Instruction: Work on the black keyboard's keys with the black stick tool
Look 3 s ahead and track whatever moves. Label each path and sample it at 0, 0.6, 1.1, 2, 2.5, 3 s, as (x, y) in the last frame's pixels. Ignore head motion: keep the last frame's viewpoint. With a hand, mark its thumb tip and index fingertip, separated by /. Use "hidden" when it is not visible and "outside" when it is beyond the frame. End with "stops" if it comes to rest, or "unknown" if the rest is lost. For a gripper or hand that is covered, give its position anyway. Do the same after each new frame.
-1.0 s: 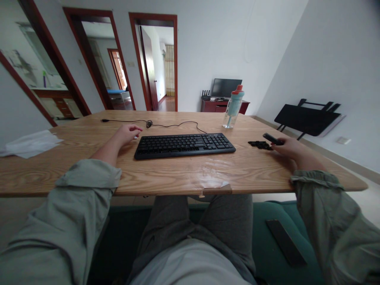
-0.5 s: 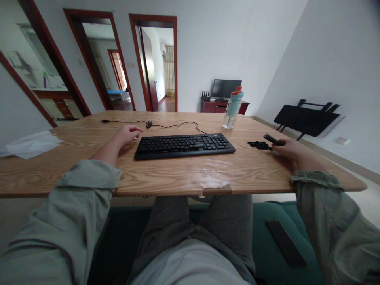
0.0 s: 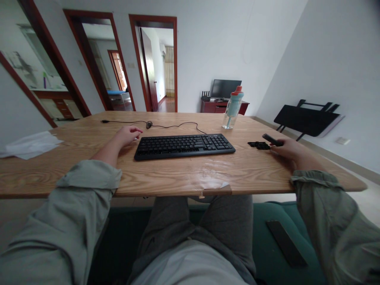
black stick tool: hidden (253, 118) (228, 133) stops

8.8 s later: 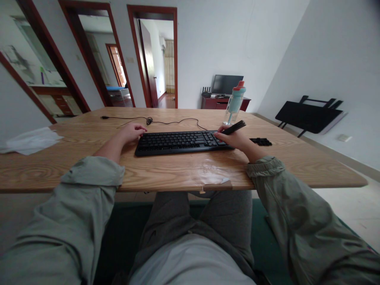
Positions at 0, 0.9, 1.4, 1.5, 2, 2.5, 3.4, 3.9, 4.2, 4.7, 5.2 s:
black stick tool: (232, 129) (229, 130) (226, 129) (226, 128) (226, 129) (227, 129) (229, 129) (229, 129) (228, 129) (229, 132) (229, 146)
left hand: (147, 132)/(147, 133) (147, 133)/(147, 134) (175, 132)/(176, 131) (193, 139)/(195, 137) (208, 142)/(209, 144) (209, 144)/(208, 146) (207, 144)/(208, 145) (208, 144)/(209, 145) stops
right hand: (213, 135)/(219, 137) (212, 135)/(217, 136) (211, 132)/(215, 134) (212, 132)/(216, 134) (212, 132)/(215, 134) (211, 134)/(216, 136) (212, 133)/(217, 136) (210, 130)/(216, 134) (211, 129)/(216, 133) (211, 133)/(216, 137) (215, 145)/(218, 146)

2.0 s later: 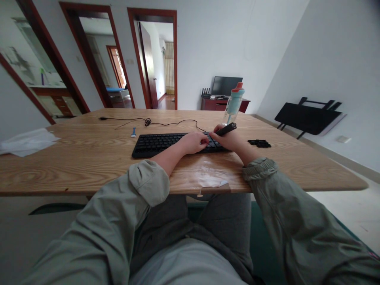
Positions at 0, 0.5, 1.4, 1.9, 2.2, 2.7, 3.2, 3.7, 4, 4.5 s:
black stick tool: (224, 131) (225, 131) (227, 131) (227, 131) (226, 131) (228, 134) (227, 148) (224, 151) (225, 139) (218, 129)
left hand: (206, 144)/(208, 146) (207, 145)/(206, 148) (205, 146)/(206, 147) (206, 146)/(207, 147) (207, 146)/(207, 148) (207, 146)/(206, 149) (208, 146)/(207, 149) (198, 143)/(201, 143) (201, 146)/(202, 147) (200, 145)/(202, 146)
right hand: (210, 133)/(213, 135) (209, 136)/(214, 138) (210, 135)/(215, 138) (208, 132)/(214, 136) (209, 131)/(214, 134) (209, 135)/(214, 139) (212, 148)/(216, 148) (210, 149)/(215, 150) (210, 142)/(214, 143) (207, 140)/(210, 141)

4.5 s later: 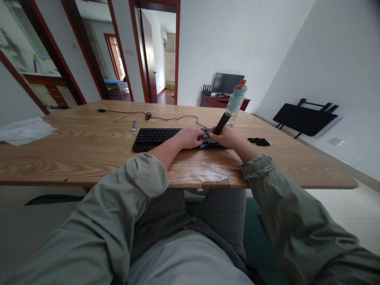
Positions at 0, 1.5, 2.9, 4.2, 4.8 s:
black stick tool: (220, 125) (216, 125) (211, 126) (217, 124) (219, 121)
left hand: (202, 141)/(203, 142) (203, 142)/(204, 143) (202, 142)/(205, 143) (203, 143)/(205, 143) (213, 140)/(210, 130)
right hand: (209, 136)/(212, 137) (202, 140)/(208, 136) (202, 141)/(205, 140) (204, 139)/(208, 137) (207, 121)/(210, 126)

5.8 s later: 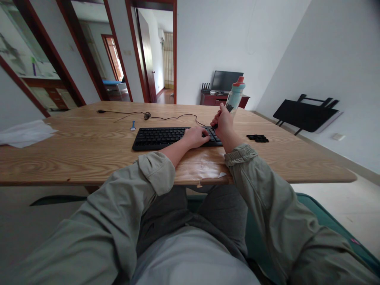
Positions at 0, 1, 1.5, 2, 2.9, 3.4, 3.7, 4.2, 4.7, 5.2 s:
black stick tool: (220, 117) (225, 116) (224, 116) (224, 116) (224, 116) (224, 115) (223, 115) (216, 117) (215, 123) (215, 126)
left hand: (210, 138)/(207, 138) (211, 134)/(211, 130) (209, 128)/(210, 128) (206, 128)/(207, 128) (208, 130)/(208, 128) (207, 132)/(207, 133) (208, 134)/(208, 134) (207, 124)/(205, 127) (209, 135)/(207, 129) (206, 135)/(207, 129)

